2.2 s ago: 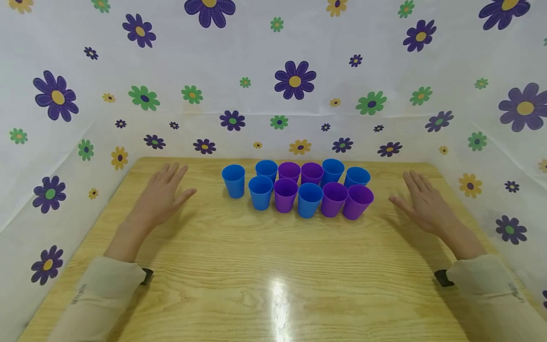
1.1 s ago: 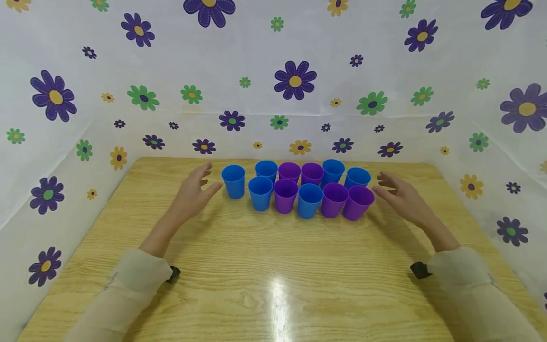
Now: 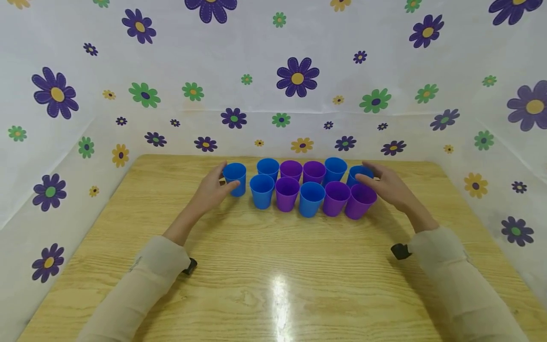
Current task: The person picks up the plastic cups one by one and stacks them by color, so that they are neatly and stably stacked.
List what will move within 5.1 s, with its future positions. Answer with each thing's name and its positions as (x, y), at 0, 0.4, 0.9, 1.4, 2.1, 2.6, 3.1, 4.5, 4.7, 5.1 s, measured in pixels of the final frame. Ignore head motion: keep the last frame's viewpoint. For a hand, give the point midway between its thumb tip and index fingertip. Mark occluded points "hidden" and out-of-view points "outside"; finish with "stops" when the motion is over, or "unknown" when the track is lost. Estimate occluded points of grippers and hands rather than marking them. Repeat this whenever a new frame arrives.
blue plastic cup: (235, 179) (236, 179) (236, 183) (235, 191) (232, 203) (231, 210) stops
blue plastic cup: (359, 176) (360, 175) (367, 176) (379, 181) (386, 189) (386, 189) (392, 184) (376, 168) (364, 169) (345, 170)
left hand: (235, 170) (237, 171) (238, 176) (237, 185) (235, 197) (234, 204) stops
right hand: (358, 169) (354, 169) (361, 169) (373, 172) (382, 177) (385, 182) (392, 178) (377, 161) (364, 162) (345, 163)

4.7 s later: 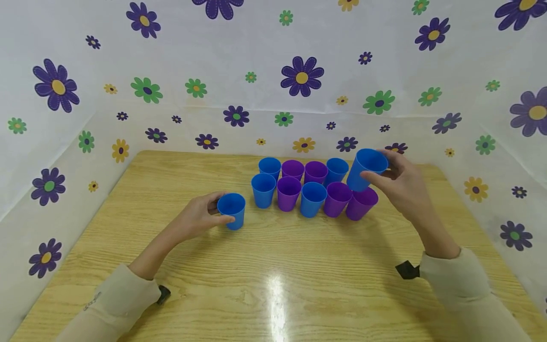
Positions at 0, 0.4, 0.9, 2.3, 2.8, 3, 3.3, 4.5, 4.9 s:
blue plastic cup: (367, 170) (348, 171) (326, 173) (258, 183) (240, 185) (234, 188) (232, 190) (231, 202) (231, 202)
right hand: (368, 164) (348, 164) (327, 166) (259, 174) (243, 177) (237, 180) (234, 182) (239, 189) (252, 189)

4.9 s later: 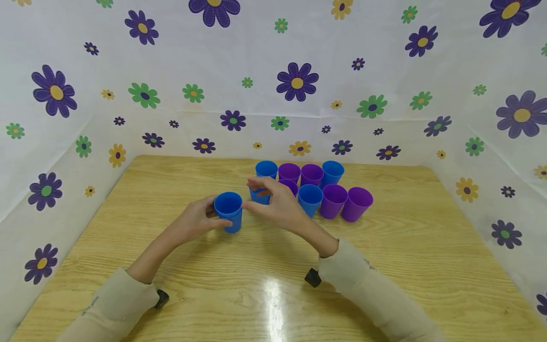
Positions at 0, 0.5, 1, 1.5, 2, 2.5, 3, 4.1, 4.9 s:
blue plastic cup: (310, 200) (310, 200) (310, 200) (310, 200) (309, 200) (310, 201) (309, 203) (285, 207) (256, 190)
right hand: (249, 191) (277, 188) (310, 183) (313, 190) (310, 194) (310, 196) (308, 197) (284, 202) (254, 181)

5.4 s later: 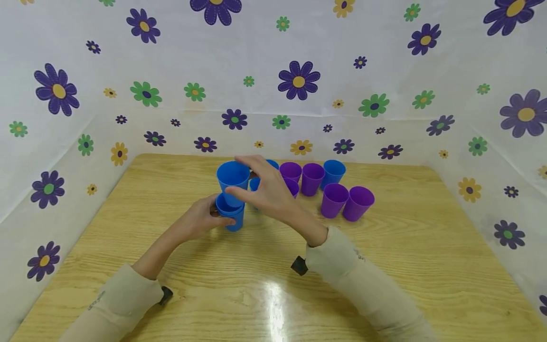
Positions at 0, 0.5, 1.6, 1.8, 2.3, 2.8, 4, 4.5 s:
blue plastic cup: (233, 183) (228, 188) (229, 198) (230, 197) (230, 198) (230, 198) (230, 197) hidden
right hand: (234, 175) (229, 179) (239, 184) (245, 182) (273, 173) (313, 163) (338, 163) (333, 166)

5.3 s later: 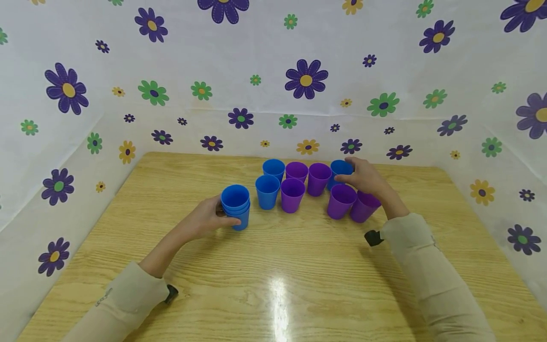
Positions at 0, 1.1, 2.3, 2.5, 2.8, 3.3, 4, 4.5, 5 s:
blue plastic cup: (340, 172) (350, 160) (310, 164) (300, 165) (286, 168) (267, 169) (242, 174) (234, 182) (234, 192)
right hand: (340, 168) (351, 152) (310, 155) (300, 157) (287, 158) (267, 160) (243, 164) (236, 173) (239, 177)

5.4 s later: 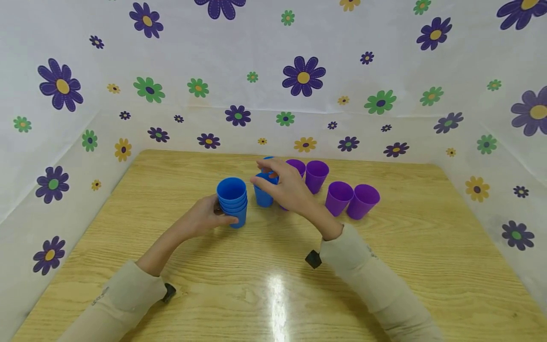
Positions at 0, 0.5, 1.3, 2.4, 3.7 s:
blue plastic cup: (263, 194) (263, 194) (265, 189) (263, 189) (265, 176)
right hand: (257, 172) (268, 178) (267, 182) (266, 184) (269, 166)

